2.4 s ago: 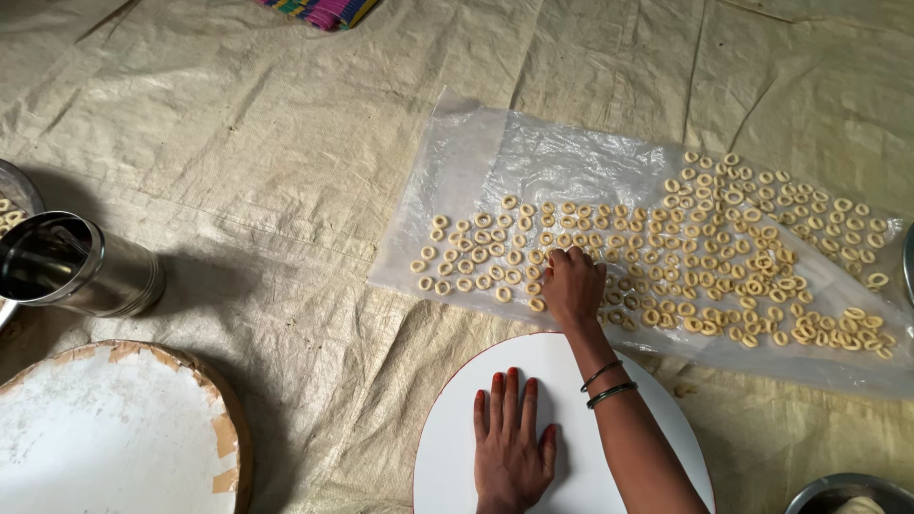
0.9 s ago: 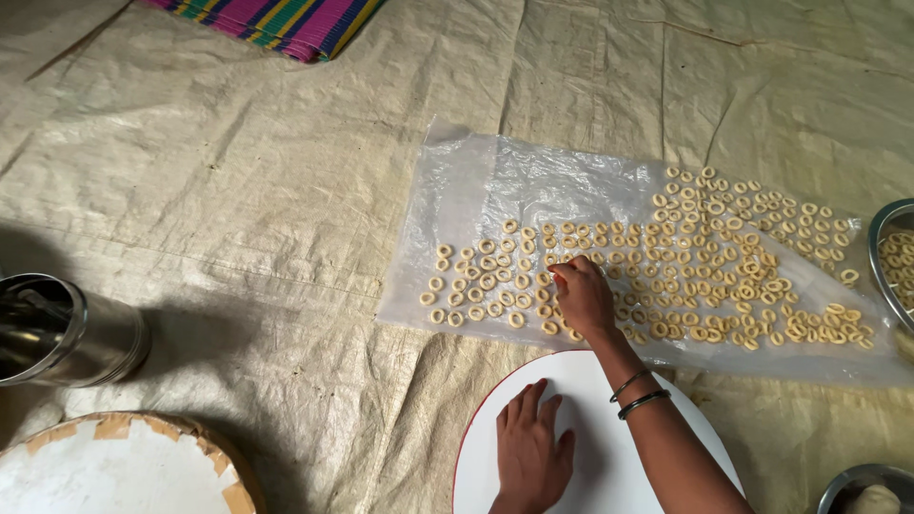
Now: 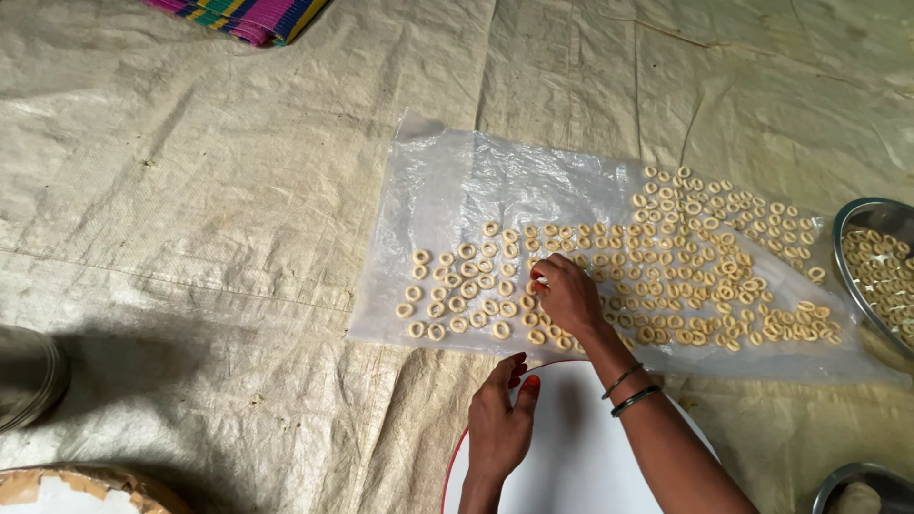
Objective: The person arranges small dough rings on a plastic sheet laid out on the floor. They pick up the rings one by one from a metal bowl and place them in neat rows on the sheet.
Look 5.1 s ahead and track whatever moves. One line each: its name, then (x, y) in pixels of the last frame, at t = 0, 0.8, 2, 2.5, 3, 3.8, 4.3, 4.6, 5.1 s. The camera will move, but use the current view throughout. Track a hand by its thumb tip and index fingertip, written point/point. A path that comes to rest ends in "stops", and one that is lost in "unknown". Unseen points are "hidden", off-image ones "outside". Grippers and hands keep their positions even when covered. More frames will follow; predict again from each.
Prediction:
right hand: (537, 285)/(538, 279) (530, 303)/(532, 292) (540, 324)/(539, 317) (544, 283)/(546, 278) (539, 266)/(540, 259) (563, 263)/(563, 255) (555, 275)/(557, 267) (583, 262)/(582, 254) (540, 279)/(539, 261)

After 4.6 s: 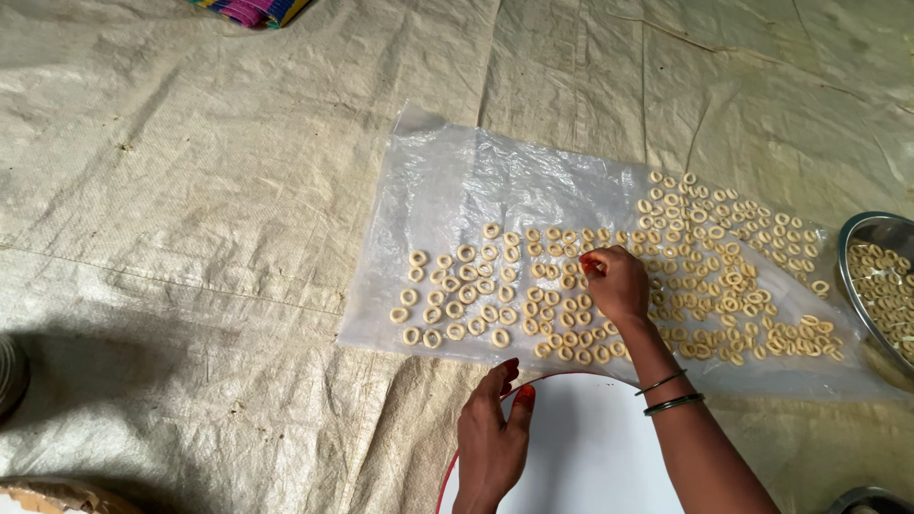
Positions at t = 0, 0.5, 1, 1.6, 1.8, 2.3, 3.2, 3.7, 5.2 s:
right hand: (586, 268)/(585, 261) (541, 284)/(540, 266) (577, 276)/(570, 260) (579, 280)/(574, 266) (581, 285)/(585, 272) (571, 284)/(584, 280) (582, 286)/(577, 274) (587, 292)/(597, 283) (586, 270)/(595, 260)

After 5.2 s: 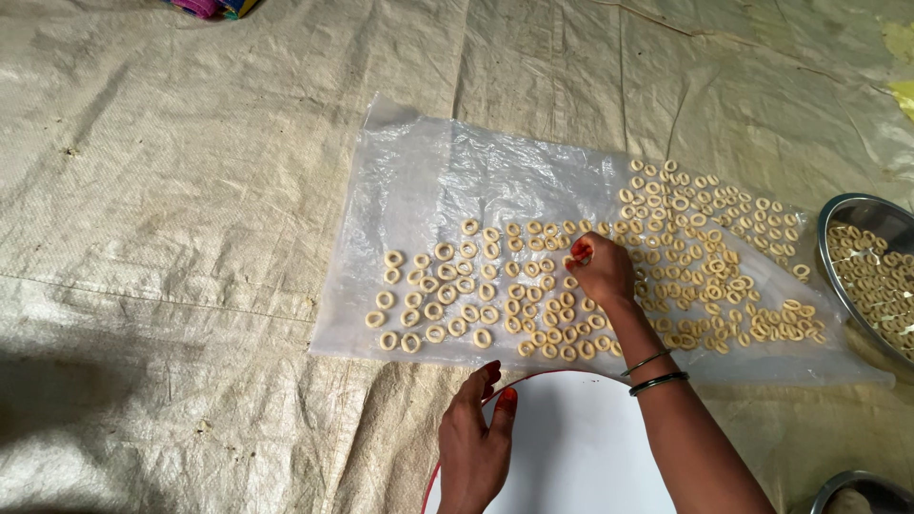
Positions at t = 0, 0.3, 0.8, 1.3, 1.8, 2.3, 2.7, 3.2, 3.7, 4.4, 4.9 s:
small dough ring: hidden hidden hidden hidden hidden (568, 304) (579, 297) (588, 296) (589, 295) (590, 306) (575, 315)
left hand: (509, 394)/(489, 366) (508, 394)/(490, 366) (509, 395)/(491, 365) (526, 406)/(505, 367) stops
right hand: (568, 264)/(576, 254) (569, 271)/(571, 262) (621, 283)/(622, 273) (585, 288)/(596, 278) (596, 298)/(597, 288) (567, 309)/(577, 306) (576, 301)/(580, 289) (587, 298)/(591, 286) (588, 306)/(593, 294) (587, 308)/(596, 304) (573, 318)/(580, 316)

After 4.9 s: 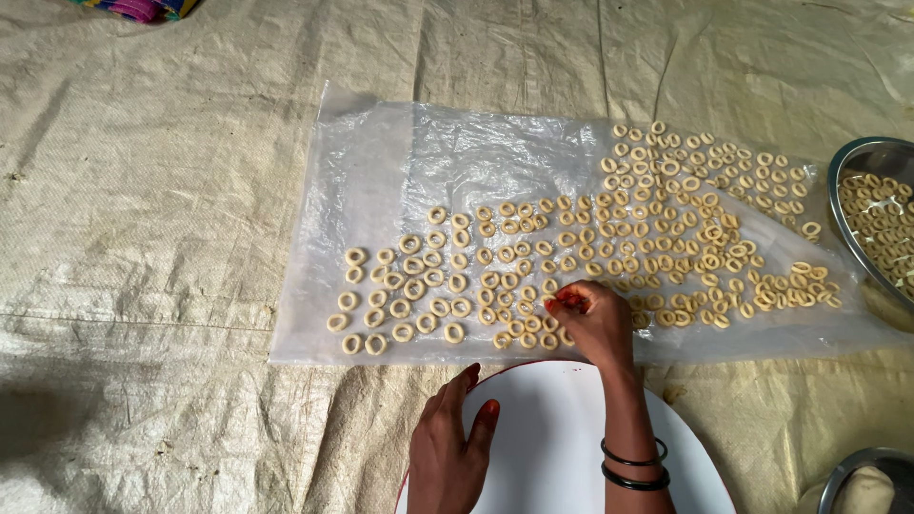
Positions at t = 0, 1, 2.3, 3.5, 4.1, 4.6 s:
right hand: (548, 305)/(557, 302) (574, 247)/(575, 234) (592, 295)/(591, 279) (591, 280)/(601, 271) (613, 275)/(613, 264) (580, 262)/(594, 254)

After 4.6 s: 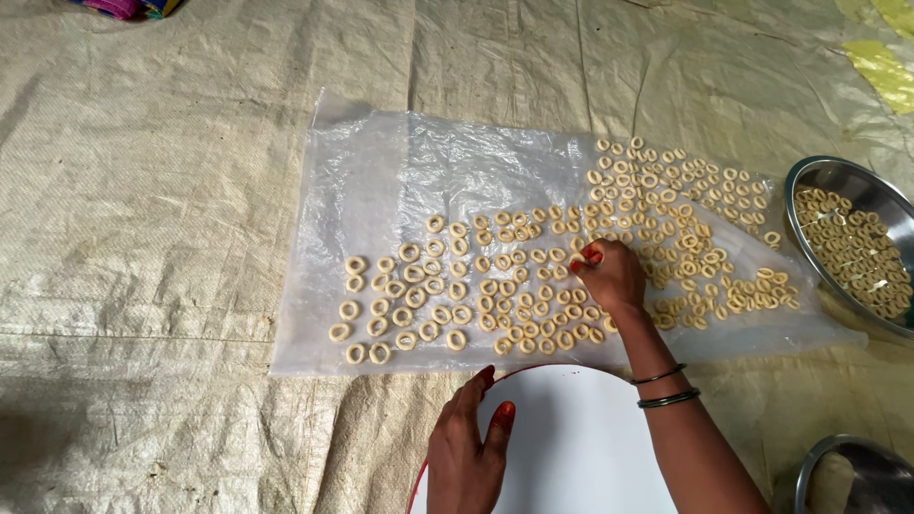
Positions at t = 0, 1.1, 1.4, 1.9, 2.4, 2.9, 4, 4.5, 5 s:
right hand: (573, 265)/(585, 258) (574, 265)/(579, 260) (570, 275)/(575, 269) (577, 269)/(580, 268) (611, 268)/(610, 268) (578, 251)/(586, 241) (571, 231)/(584, 227) (574, 241)/(578, 236) (560, 230)/(569, 226)

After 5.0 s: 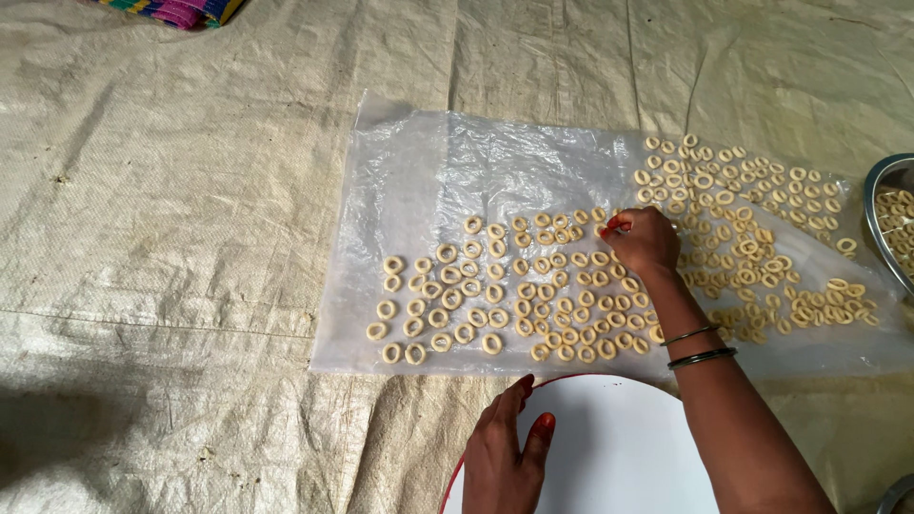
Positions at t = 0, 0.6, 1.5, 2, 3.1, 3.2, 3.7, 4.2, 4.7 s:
right hand: (601, 233)/(612, 229) (596, 244)/(597, 235) (581, 239)/(590, 233) (575, 235)/(581, 227) (546, 238)/(554, 229) (543, 244)/(551, 233) (522, 244)/(531, 240) (520, 254)/(528, 245) (520, 223)/(523, 215)

